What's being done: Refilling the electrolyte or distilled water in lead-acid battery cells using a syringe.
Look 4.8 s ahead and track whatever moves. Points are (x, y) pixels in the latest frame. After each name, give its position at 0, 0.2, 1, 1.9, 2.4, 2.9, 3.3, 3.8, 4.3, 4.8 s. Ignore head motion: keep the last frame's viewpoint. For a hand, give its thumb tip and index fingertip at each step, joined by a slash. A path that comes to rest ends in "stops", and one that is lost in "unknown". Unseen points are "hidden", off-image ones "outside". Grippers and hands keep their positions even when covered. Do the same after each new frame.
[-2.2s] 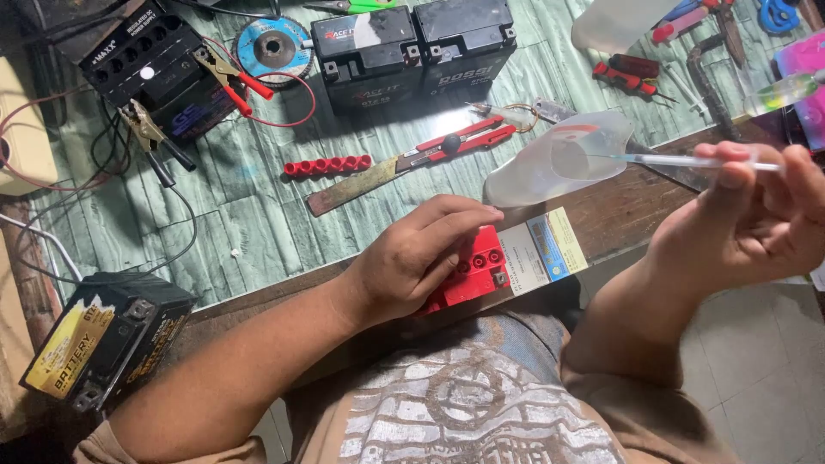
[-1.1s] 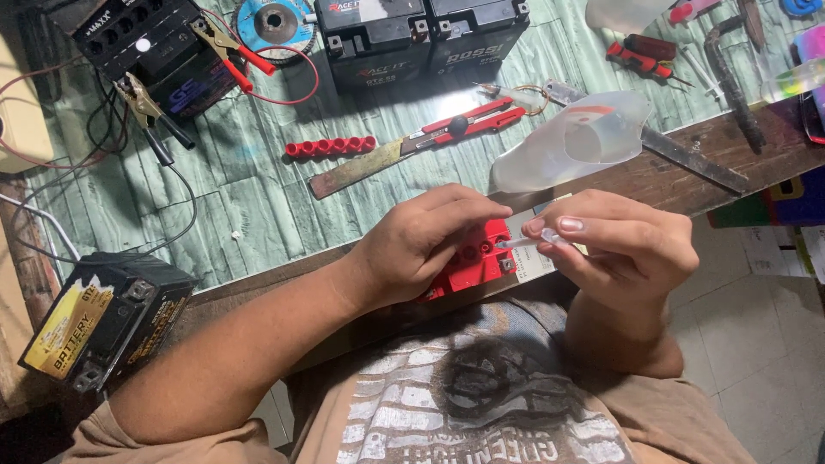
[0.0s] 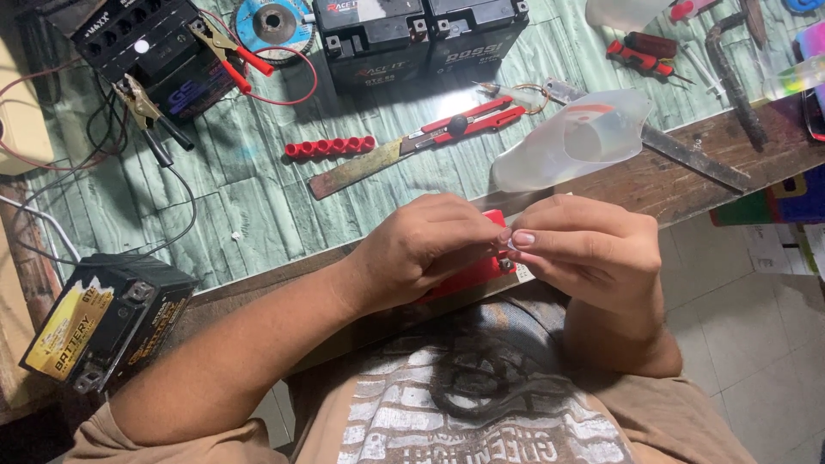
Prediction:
thin clear syringe with white plunger: (509, 242) (508, 242) (508, 247) (515, 249) (518, 249) (523, 249) (526, 249) (529, 249) stops
right hand: (516, 254)/(512, 246) (512, 249)/(506, 244) (512, 254)/(511, 264) (517, 259)/(547, 248) (522, 258)/(561, 250) (528, 259)/(575, 250) (532, 261)/(582, 251) (540, 265)/(591, 252) (544, 270)/(598, 256) (548, 270)/(606, 256)

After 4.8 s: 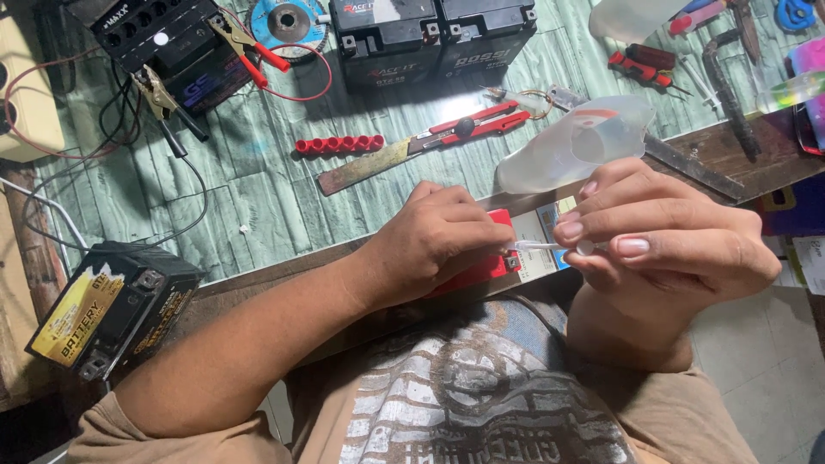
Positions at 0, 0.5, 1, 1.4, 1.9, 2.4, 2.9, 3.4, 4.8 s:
thin clear syringe with white plunger: (541, 245) (544, 246) (546, 243) (541, 242) (543, 240) (575, 248) (690, 216) (742, 146) (739, 144)
left hand: (491, 248)/(511, 240) (492, 247)/(511, 240) (499, 250)/(511, 238) (502, 256)/(511, 242) (491, 243)/(510, 217) (491, 235)/(513, 202) (487, 228)/(509, 193) (486, 225)/(505, 194) (489, 225)/(505, 200)
right hand: (557, 261)/(614, 247) (568, 256)/(629, 253) (568, 250)/(598, 232) (511, 267)/(603, 224) (525, 260)/(608, 224) (592, 275)/(559, 245) (681, 219)/(700, 211) (753, 137)/(801, 145) (752, 136)/outside

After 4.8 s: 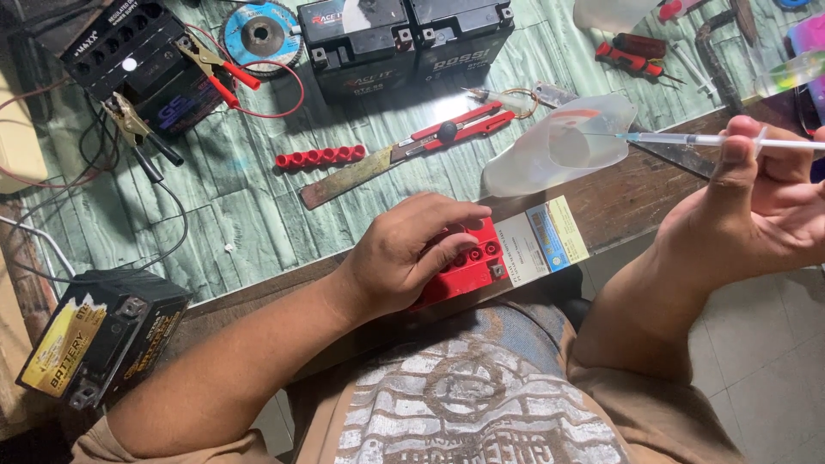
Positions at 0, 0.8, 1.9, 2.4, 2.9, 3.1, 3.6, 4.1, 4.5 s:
thin clear syringe with white plunger: (728, 140) (702, 146) (545, 252) (505, 251) (495, 250) (494, 251) (497, 252) (501, 250) (505, 253)
left hand: (468, 239)/(484, 212) (467, 240)/(486, 212) (461, 236)/(485, 214) (461, 240)/(484, 218) (472, 250)/(495, 241) (474, 259)/(494, 246) (475, 255)/(491, 246) (476, 254)/(498, 245) (473, 253)/(498, 245)
right hand: (742, 131)/outside (727, 147)/(777, 151) (554, 240)/(603, 247) (509, 260)/(528, 253) (500, 266)/(501, 253) (496, 269)/(498, 256) (506, 267)/(505, 257) (507, 264)/(512, 256) (511, 266)/(518, 262)

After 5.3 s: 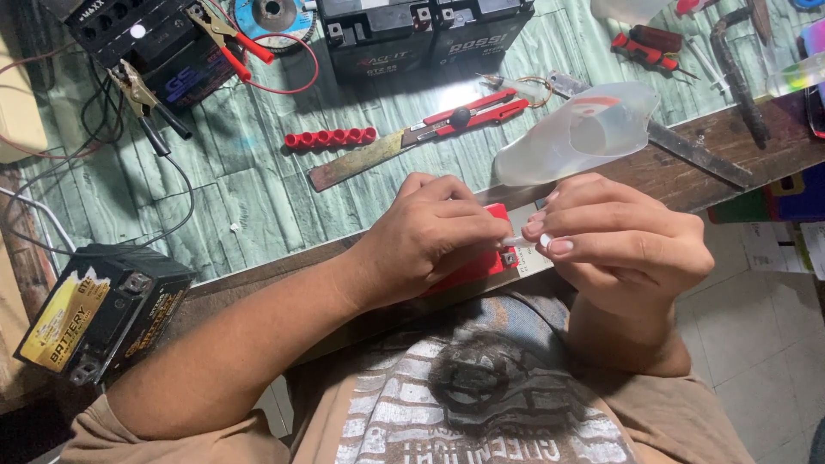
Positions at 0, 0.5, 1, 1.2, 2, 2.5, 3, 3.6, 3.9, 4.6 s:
thin clear syringe with white plunger: (525, 240) (528, 241) (533, 241) (535, 241) (541, 241) (543, 241) (548, 241) (549, 241) (542, 236) (590, 213)
left hand: (485, 236)/(509, 233) (484, 235)/(510, 234) (487, 239)/(509, 233) (485, 236)/(510, 233) (488, 242)/(507, 235) (490, 243)/(509, 234) (487, 244)/(509, 235) (487, 241)/(510, 235) (495, 248)/(509, 235) (499, 255)/(507, 224)
right hand: (535, 251)/(549, 246) (542, 253)/(560, 246) (544, 247)/(576, 243) (548, 249)/(580, 242) (554, 247)/(598, 248) (566, 249)/(605, 246) (582, 247)/(624, 249) (588, 250)/(647, 249) (550, 257)/(599, 218) (554, 234)/(720, 160)

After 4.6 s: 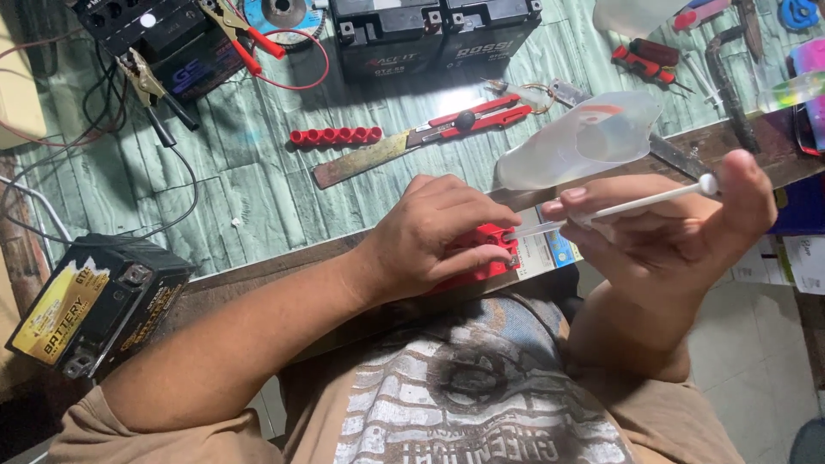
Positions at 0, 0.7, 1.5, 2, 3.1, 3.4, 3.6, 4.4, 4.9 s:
thin clear syringe with white plunger: (599, 214) (687, 201) (753, 153) (753, 159) (745, 150) (737, 179) (674, 240) (528, 238) (517, 238)
left hand: (506, 254)/(514, 225) (507, 282)/(493, 147) (504, 279)/(497, 154) (506, 281)/(497, 156) (505, 277)/(497, 153) (483, 217)/(507, 170) (479, 213)/(509, 181) (486, 225)/(511, 212) (494, 249)/(514, 235)
right hand: (560, 235)/(731, 164) (673, 188)/outside (776, 149)/(801, 161) (767, 155)/(823, 161) (781, 159)/outside (816, 188)/(810, 194) (720, 238)/(750, 225) (530, 239)/(561, 233) (526, 254)/(539, 239)

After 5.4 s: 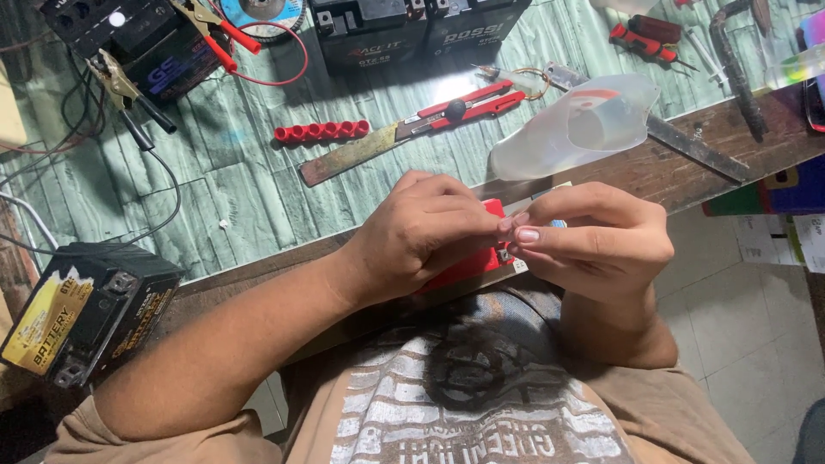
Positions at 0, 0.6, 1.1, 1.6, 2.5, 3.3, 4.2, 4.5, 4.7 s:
thin clear syringe with white plunger: (509, 235) (512, 236) (520, 236) (522, 237) (528, 237) (533, 237) (530, 230) stops
left hand: (485, 239)/(509, 225) (485, 233)/(508, 228) (485, 234)/(506, 228) (484, 231)/(506, 228) (485, 231)/(506, 229) (486, 236)/(505, 228) (490, 241)/(506, 199) (491, 243)/(497, 202) (490, 245)/(494, 211)
right hand: (514, 246)/(521, 234) (518, 240)/(529, 235) (522, 238)/(551, 225) (524, 232)/(568, 230) (533, 239)/(581, 231) (545, 246)/(588, 229) (530, 229)/(532, 219) stops

